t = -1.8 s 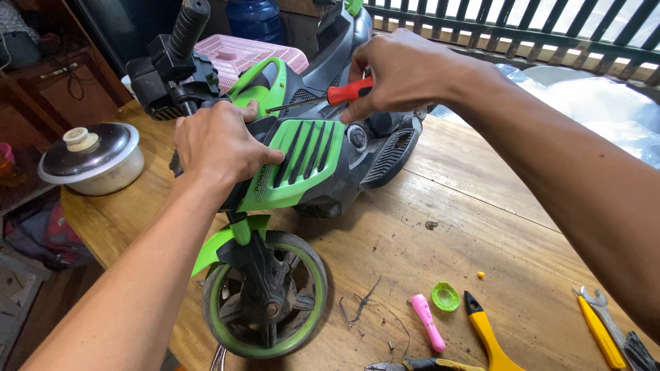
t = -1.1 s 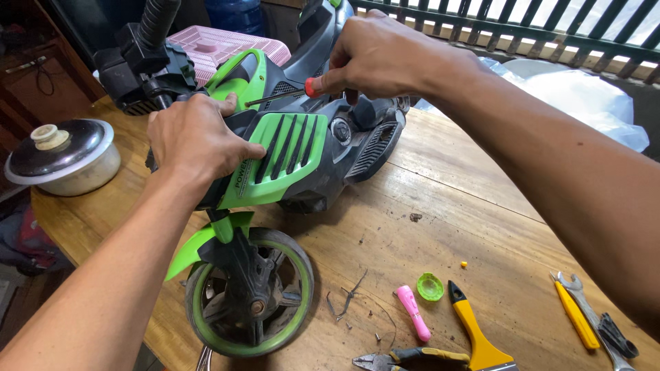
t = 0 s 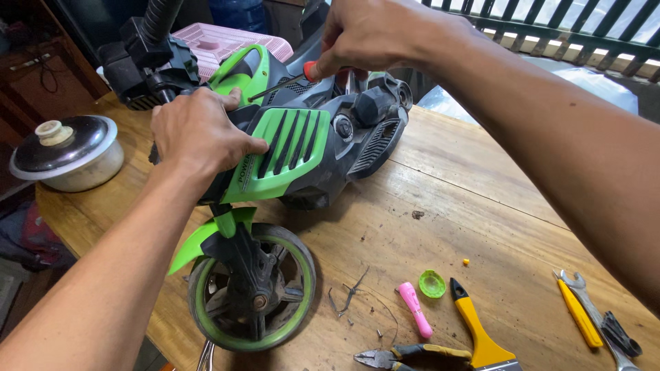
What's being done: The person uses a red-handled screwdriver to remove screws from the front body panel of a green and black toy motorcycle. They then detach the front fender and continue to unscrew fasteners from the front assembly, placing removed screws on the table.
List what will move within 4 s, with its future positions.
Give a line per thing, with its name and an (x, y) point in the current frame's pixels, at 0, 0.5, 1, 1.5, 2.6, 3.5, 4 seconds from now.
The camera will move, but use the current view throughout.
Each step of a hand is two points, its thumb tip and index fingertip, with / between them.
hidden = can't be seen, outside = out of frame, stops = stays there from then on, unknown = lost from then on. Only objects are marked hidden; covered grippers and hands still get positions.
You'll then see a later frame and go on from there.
red-handled screwdriver: (310, 71) (314, 77) (316, 78) (309, 91) (313, 96) (319, 110) (324, 127)
right hand: (321, 78)/(342, 71) (329, 99)/(338, 71) (321, 98)/(327, 71) (316, 99)/(334, 95) (302, 84)/(319, 104) (297, 108)/(299, 111) (302, 119)/(295, 113)

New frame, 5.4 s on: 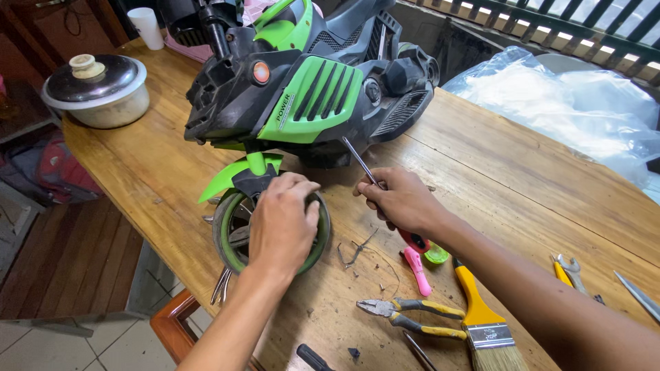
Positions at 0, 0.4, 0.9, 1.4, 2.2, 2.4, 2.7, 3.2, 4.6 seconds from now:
red-handled screwdriver: (387, 196) (388, 193) (365, 209) (370, 220) (369, 217) (366, 211) (358, 205) (335, 207) (366, 159)
left hand: (316, 202)/(316, 186) (250, 212)/(186, 198) (255, 239)/(216, 218) (267, 227)/(247, 204) (235, 211)/(225, 190) (234, 211)/(226, 191) (240, 213)/(222, 196) (232, 218)/(222, 196) (198, 164)/(171, 140)
right hand: (359, 186)/(360, 199) (360, 176)/(355, 171) (345, 202)/(339, 201) (349, 213)/(345, 210) (345, 209)/(345, 211) (342, 204)/(344, 203) (342, 205)/(340, 199) (327, 209)/(319, 186) (341, 146)/(339, 138)

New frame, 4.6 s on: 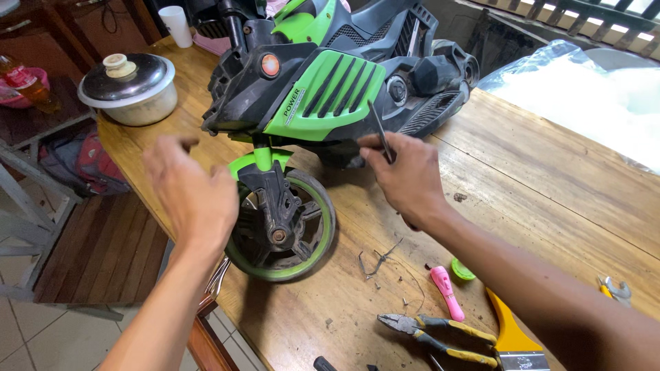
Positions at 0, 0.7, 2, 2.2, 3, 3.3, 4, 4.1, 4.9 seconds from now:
red-handled screwdriver: (392, 165) (391, 97) (391, 99) (398, 99) (422, 104) (423, 96) (423, 73) stops
green and black toy motorcycle: (335, 88) (328, 86) (333, 89) (336, 93) (361, 115) stops
left hand: (214, 168)/(186, 143) (307, 97)/(275, 42) (298, 107)/(260, 73) (303, 113)/(265, 80) (332, 151)/(294, 92) (332, 146)/(297, 89) (335, 148)/(303, 88) (336, 150)/(304, 88) (338, 152)/(308, 89)
right hand: (365, 150)/(362, 141) (357, 48)/(359, 45) (363, 67)/(366, 70) (370, 66)/(372, 69) (391, 65)/(391, 64) (390, 58)/(391, 57) (386, 44)/(390, 48) stops

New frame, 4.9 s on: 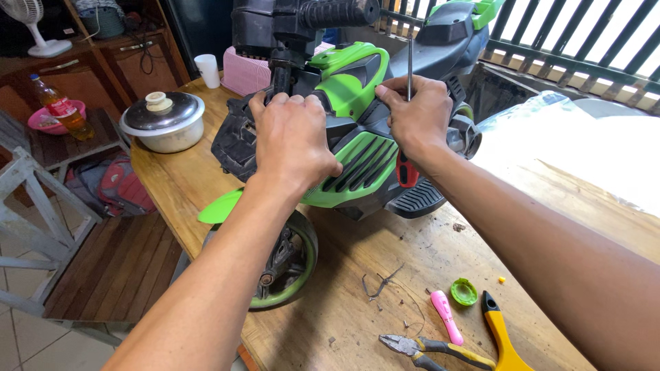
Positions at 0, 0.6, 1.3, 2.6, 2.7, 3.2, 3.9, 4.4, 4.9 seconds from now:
red-handled screwdriver: (409, 115) (408, 102) (411, 108) (407, 117) (403, 119) (414, 140) (441, 143) (448, 125) (448, 128)
right hand: (379, 88)/(382, 90) (383, 89)/(388, 85) (378, 83)/(389, 86) (382, 85)/(389, 90) (377, 85)/(390, 86) (404, 109)/(403, 123) (431, 154)/(442, 132) (449, 137)/(445, 105) (448, 144)/(448, 118)

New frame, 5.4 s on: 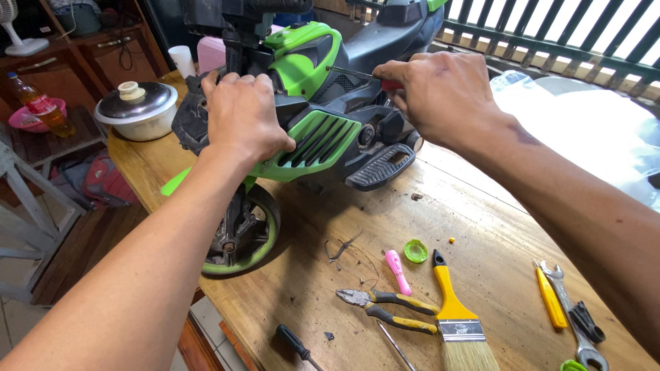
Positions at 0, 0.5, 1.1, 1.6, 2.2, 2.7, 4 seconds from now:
right hand: (390, 101)/(380, 69) (393, 93)/(404, 74) (387, 86)/(403, 80) (393, 89)/(408, 70) (394, 91)/(411, 103) (394, 89)/(411, 68) (394, 117)/(420, 96)

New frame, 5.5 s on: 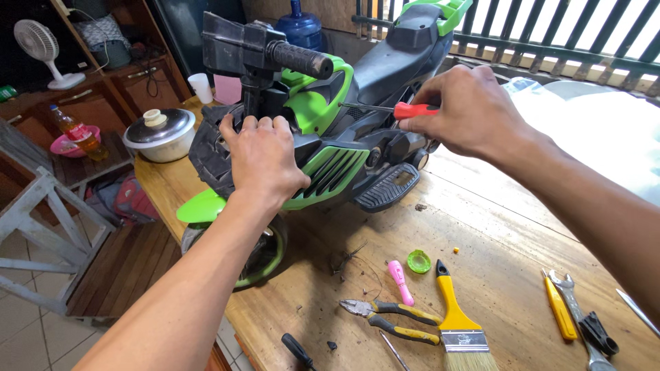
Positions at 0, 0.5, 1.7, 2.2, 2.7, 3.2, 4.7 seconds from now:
red-handled screwdriver: (402, 110) (402, 113) (395, 123) stops
right hand: (399, 124)/(417, 106) (406, 122)/(425, 118) (392, 130)/(401, 146) (391, 127)/(400, 137) (395, 128)/(402, 134) (391, 132)/(398, 144) (398, 152)/(418, 137)

